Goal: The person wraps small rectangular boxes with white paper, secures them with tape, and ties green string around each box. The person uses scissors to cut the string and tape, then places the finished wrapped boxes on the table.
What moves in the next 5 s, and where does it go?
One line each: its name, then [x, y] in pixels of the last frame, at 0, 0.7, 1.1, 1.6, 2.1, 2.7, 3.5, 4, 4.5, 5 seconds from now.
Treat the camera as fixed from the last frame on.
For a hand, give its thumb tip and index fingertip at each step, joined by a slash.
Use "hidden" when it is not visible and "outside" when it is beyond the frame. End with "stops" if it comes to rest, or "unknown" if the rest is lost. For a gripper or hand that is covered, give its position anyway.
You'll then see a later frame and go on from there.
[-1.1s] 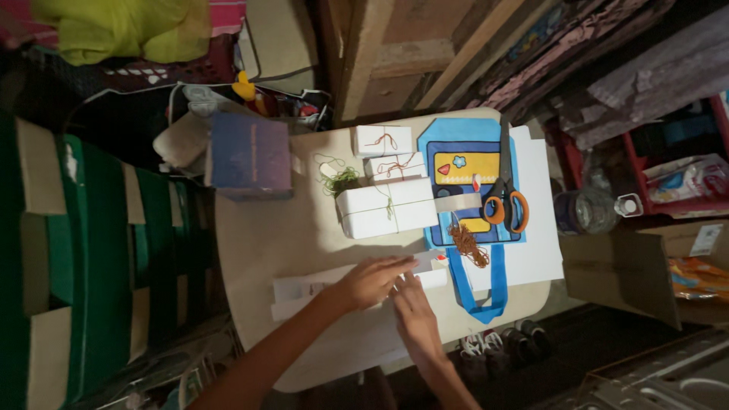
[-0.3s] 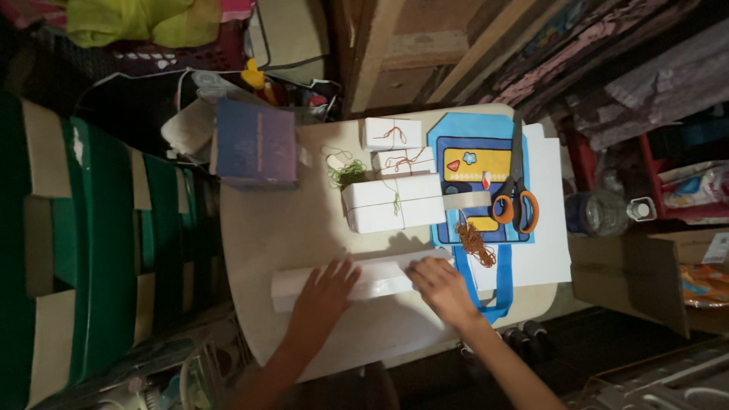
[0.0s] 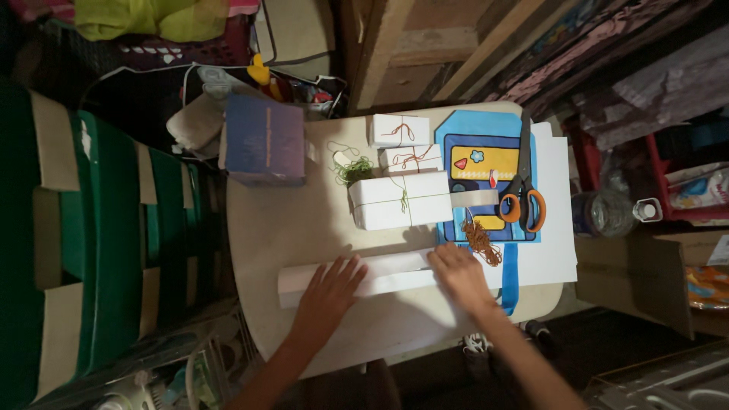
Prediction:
strip of clear tape: hidden hidden hidden hidden hidden hidden [281, 77] [356, 285] [351, 278] [352, 277]
left hand: [357, 302]/[364, 267] [352, 301]/[359, 270] [344, 303]/[358, 273] [275, 222]/[274, 207] [331, 114]/[332, 110] [299, 107]/[303, 111] [301, 69]/[302, 69] [359, 290]/[360, 279] [359, 290]/[345, 265] [360, 287]/[343, 269]
right hand: [444, 269]/[430, 255] [461, 268]/[451, 250] [367, 309]/[371, 271] [363, 303]/[363, 273] [364, 303]/[363, 277] [364, 304]/[364, 282] [384, 315]/[357, 287] [400, 314]/[376, 282] [400, 317]/[369, 281] [396, 315]/[366, 280]

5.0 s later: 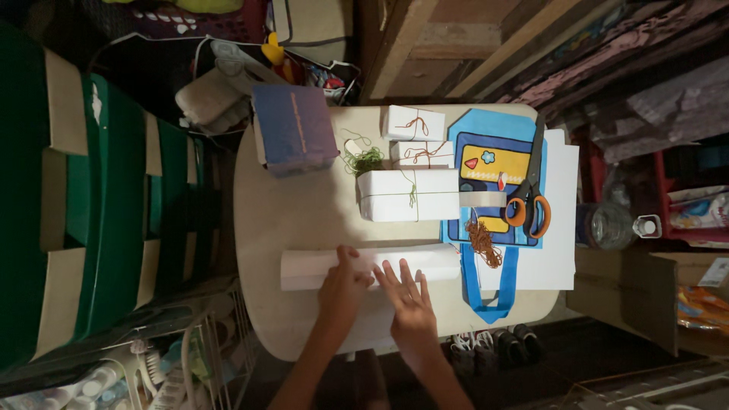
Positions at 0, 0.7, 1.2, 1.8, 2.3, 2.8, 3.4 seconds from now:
left hand: [371, 275]/[355, 256] [368, 272]/[350, 252] [374, 250]/[366, 249] [373, 250]/[364, 252] [373, 252]/[364, 253] [375, 282]/[358, 251] [324, 285]/[339, 242]
right hand: [406, 306]/[380, 269] [409, 304]/[377, 272] [392, 308]/[378, 275] [377, 290]/[367, 287] [392, 331]/[375, 318] [381, 288]/[375, 269] [369, 298]/[367, 257]

